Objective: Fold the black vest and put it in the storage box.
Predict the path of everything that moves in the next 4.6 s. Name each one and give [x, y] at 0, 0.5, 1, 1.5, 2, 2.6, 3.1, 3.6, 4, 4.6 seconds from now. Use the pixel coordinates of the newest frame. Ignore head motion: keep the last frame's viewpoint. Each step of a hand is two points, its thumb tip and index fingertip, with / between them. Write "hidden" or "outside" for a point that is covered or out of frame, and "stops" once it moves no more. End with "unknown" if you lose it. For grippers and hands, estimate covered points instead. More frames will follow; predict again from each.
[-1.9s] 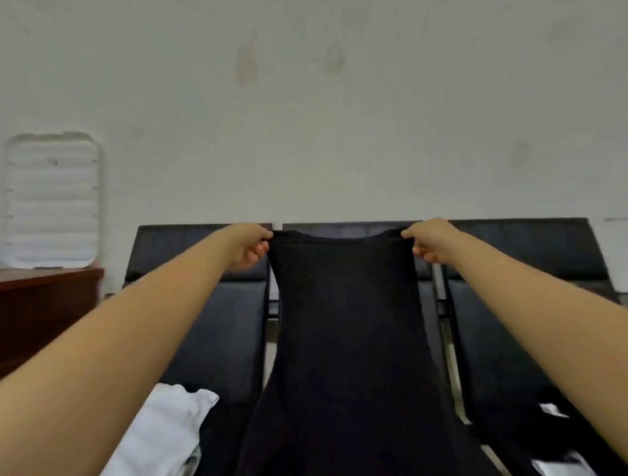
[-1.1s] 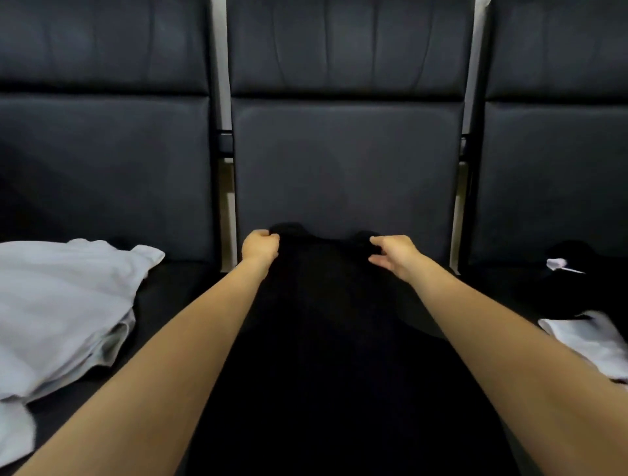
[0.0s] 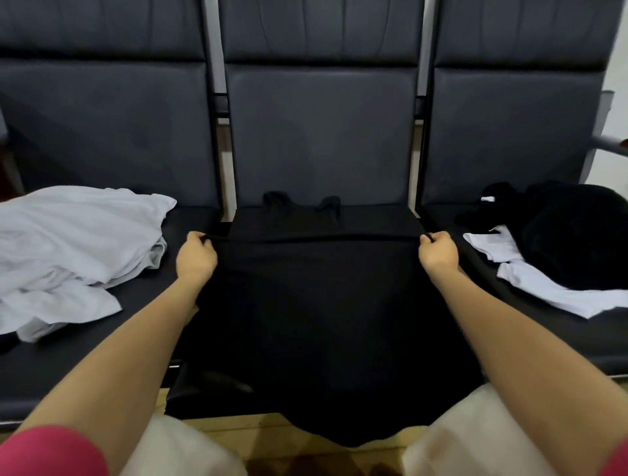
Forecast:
black vest: [324, 319] [322, 316] [317, 316] [311, 319] [314, 318] [312, 319] [315, 305] [313, 281] [315, 293] [315, 316]
left hand: [208, 243]/[202, 240] [231, 276]/[208, 297] [196, 314]/[205, 329] [225, 292]/[204, 306] [203, 272]/[199, 293] [189, 322]/[180, 335] [263, 224]/[253, 233] [280, 192]/[281, 195] [270, 207]/[277, 195] [271, 245]/[260, 236]
right hand: [423, 237]/[430, 240] [369, 262]/[379, 238] [331, 307]/[330, 288] [340, 293]/[336, 292] [354, 288]/[351, 275] [351, 285]/[348, 280] [351, 214]/[358, 232] [322, 194]/[334, 192] [342, 201]/[337, 194] [342, 243]/[356, 236]

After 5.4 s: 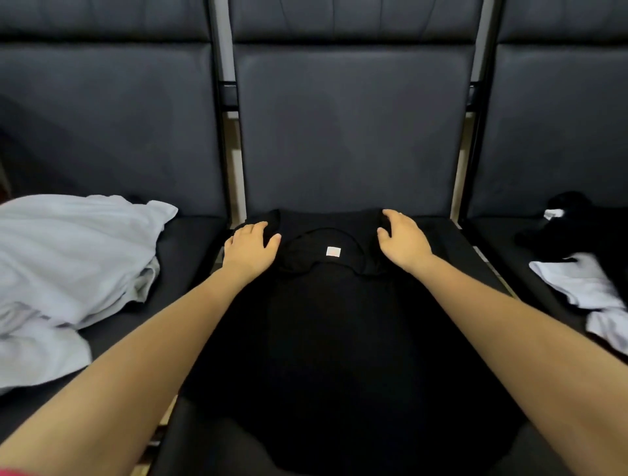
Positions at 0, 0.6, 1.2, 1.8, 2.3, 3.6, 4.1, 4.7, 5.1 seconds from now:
black vest: [339, 334] [348, 330] [347, 332] [342, 334] [342, 353] [347, 318] [357, 379] [353, 347] [344, 327]
left hand: [277, 232]/[264, 221] [214, 368]/[185, 392] [209, 340]/[207, 344] [207, 363]/[209, 360] [156, 330]/[137, 349] [222, 319]/[224, 326] [219, 358]/[220, 372] [196, 263]/[198, 283] [202, 264]/[202, 249]
right hand: [379, 229]/[386, 211] [332, 417]/[327, 376] [329, 413]/[323, 373] [326, 399]/[322, 370] [336, 450]/[327, 425] [465, 327]/[458, 337] [468, 387]/[504, 414] [488, 281]/[500, 296] [453, 275]/[456, 266]

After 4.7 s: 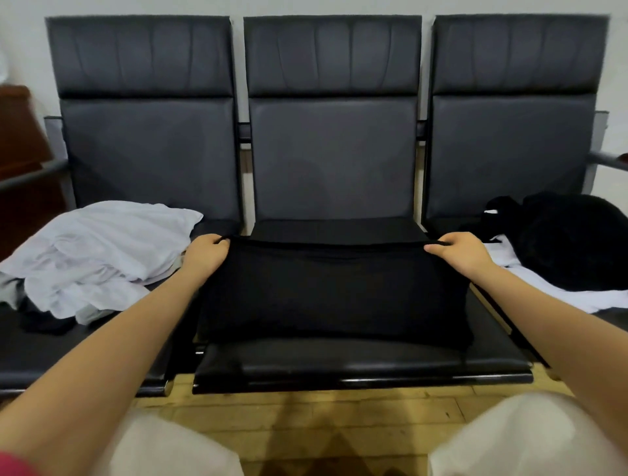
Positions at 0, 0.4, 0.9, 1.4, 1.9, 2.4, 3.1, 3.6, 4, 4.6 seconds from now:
black vest: [334, 292] [329, 289] [339, 288] [355, 291] [340, 291] [351, 291] [346, 289] [315, 287] [323, 283] [316, 288]
left hand: [226, 239]/[227, 253] [226, 247]/[225, 238] [307, 281]/[297, 268] [339, 295]/[327, 277] [309, 280]/[303, 271] [347, 276]/[335, 277] [305, 271]/[297, 263] [272, 265]/[283, 271] [307, 263]/[293, 266] [286, 275]/[279, 281]
right hand: [423, 245]/[432, 255] [408, 252]/[411, 247] [403, 271]/[445, 254] [434, 263]/[431, 263] [372, 239]/[380, 231] [387, 267]/[407, 282] [393, 244]/[394, 245] [321, 243]/[316, 257] [337, 267]/[351, 280] [320, 276]/[346, 279]

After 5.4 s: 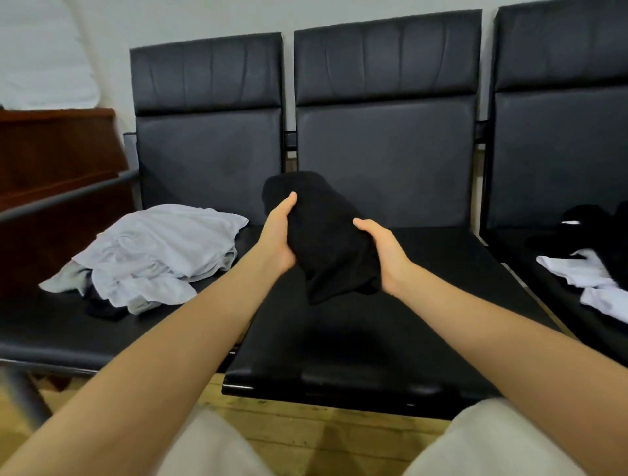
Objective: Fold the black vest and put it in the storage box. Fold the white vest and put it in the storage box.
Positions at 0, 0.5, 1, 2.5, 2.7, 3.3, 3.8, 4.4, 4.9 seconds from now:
black vest: [322, 236] [244, 196] [177, 224] outside outside hidden hidden hidden hidden
white vest: [182, 238] [182, 238] [182, 238] [182, 238] [182, 238] [201, 237] [210, 219] [330, 260] [384, 296]
left hand: [302, 195]/[322, 204] [231, 172]/[259, 185] [141, 207]/[163, 205] outside outside [96, 267]/[99, 283] [77, 246]/[91, 260] [277, 225]/[288, 242] [368, 212]/[371, 221]
right hand: [348, 222]/[339, 228] [286, 219]/[263, 256] [216, 222]/[250, 225] outside [46, 261]/[40, 284] [146, 240]/[154, 244] [208, 140]/[208, 142] [379, 167]/[400, 170] [427, 236]/[420, 264]

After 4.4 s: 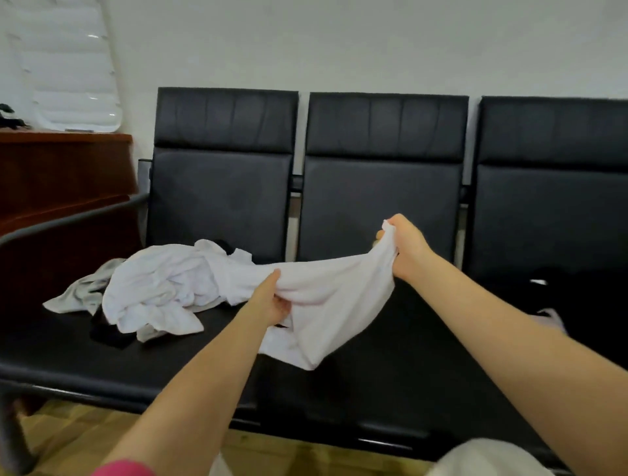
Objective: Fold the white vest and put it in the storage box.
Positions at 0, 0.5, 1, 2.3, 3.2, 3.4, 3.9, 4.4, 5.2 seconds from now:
white vest: [324, 299] [378, 334] [364, 359] [364, 360] [365, 261] [359, 313] [360, 347] [360, 349] [367, 326]
left hand: [282, 267]/[289, 282] [365, 265]/[367, 271] [320, 300]/[311, 328] [336, 319]/[336, 319] [317, 163]/[318, 166] [322, 225]/[322, 227] [331, 267]/[316, 257] [315, 311]/[295, 318] [298, 286]/[288, 286]
right hand: [377, 229]/[395, 235] [414, 288]/[406, 311] [388, 311]/[406, 316] [390, 319]/[395, 325] [420, 170]/[418, 170] [415, 236]/[413, 238] [398, 274]/[409, 267] [388, 338]/[408, 346] [424, 303]/[431, 318]

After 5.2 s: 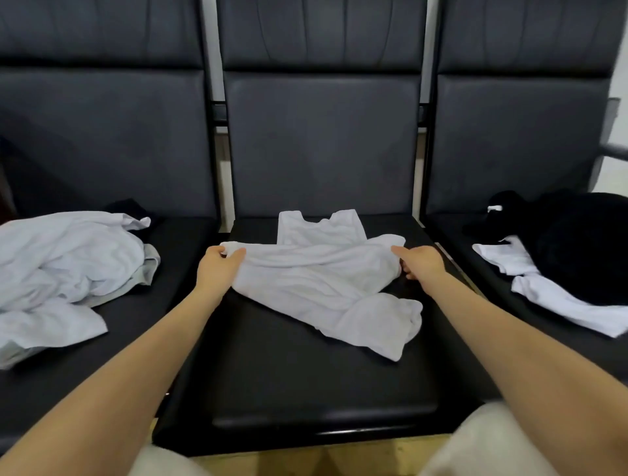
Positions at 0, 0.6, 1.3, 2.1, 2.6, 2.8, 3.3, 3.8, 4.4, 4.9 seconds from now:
white vest: [329, 280] [329, 280] [329, 275] [331, 289] [343, 340] [341, 357] [336, 363] [332, 346] [328, 331] [323, 303]
left hand: [240, 249]/[228, 250] [293, 294]/[277, 283] [254, 237]/[257, 243] [214, 238]/[228, 235] [196, 305]/[205, 304] [224, 333]/[223, 336] [252, 278]/[225, 267] [238, 242]/[232, 247] [289, 231]/[280, 231] [278, 168]/[278, 162]
right hand: [392, 249]/[399, 265] [352, 275]/[351, 264] [402, 229]/[388, 236] [423, 250]/[419, 246] [440, 319]/[447, 316] [428, 344]/[441, 337] [372, 286]/[390, 281] [384, 240]/[387, 243] [339, 232]/[347, 227] [352, 174]/[349, 175]

